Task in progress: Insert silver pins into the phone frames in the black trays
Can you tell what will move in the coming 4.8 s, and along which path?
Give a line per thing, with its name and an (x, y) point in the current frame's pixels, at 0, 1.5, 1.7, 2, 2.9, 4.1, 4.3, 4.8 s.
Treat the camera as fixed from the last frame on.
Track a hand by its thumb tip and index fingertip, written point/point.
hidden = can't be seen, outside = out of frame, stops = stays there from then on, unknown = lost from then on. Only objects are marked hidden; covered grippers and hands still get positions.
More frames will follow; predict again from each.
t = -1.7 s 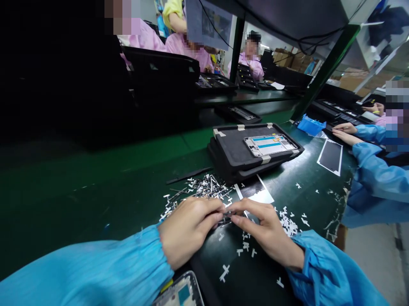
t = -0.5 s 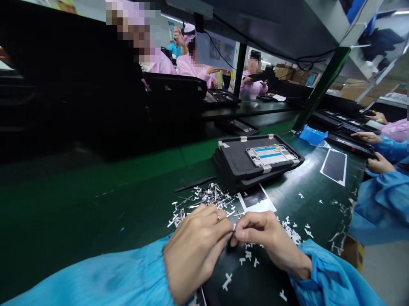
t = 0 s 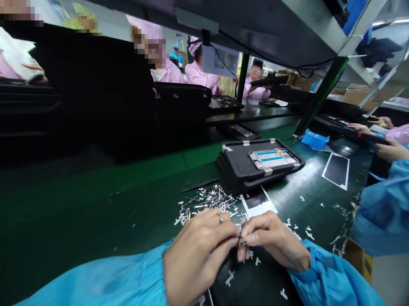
left hand: (234, 233)/(239, 254) (160, 273)/(168, 299) (153, 279)/(165, 298) (165, 286)/(171, 292) (153, 284)/(171, 293) unknown
right hand: (245, 240)/(243, 247) outside outside outside outside outside outside outside

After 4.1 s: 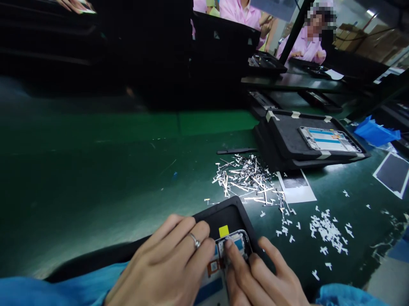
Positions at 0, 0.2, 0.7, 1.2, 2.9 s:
right hand: (249, 280)/(231, 281) (242, 278)/(230, 278) (243, 277)/(230, 281) (229, 274)/(223, 279) (206, 284)/(209, 277)

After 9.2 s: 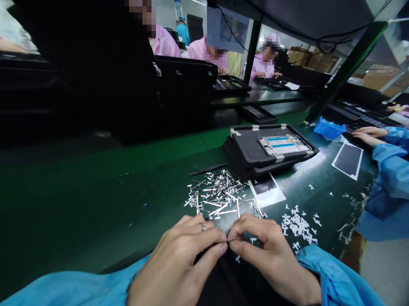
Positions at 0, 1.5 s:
left hand: (223, 237)/(225, 259) outside
right hand: (231, 244)/(230, 253) (300, 237)/(300, 229)

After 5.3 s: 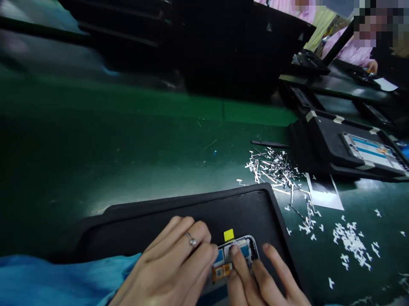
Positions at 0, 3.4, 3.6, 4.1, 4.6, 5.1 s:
thin silver pin: hidden hidden hidden hidden (325, 217) (321, 209)

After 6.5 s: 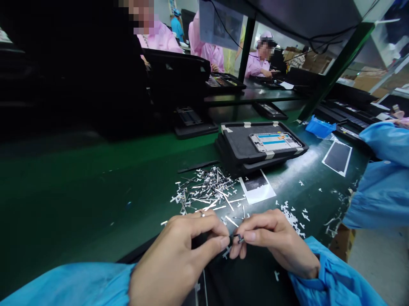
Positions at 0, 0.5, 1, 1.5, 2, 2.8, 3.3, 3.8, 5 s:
thin silver pin: (233, 238) (212, 266) hidden hidden hidden hidden hidden hidden hidden
left hand: (227, 234)/(225, 252) (209, 265)/(201, 299) (135, 271)/(148, 290) unknown
right hand: (242, 236)/(235, 245) (233, 243)/(234, 258) (288, 246)/(285, 240) outside unknown

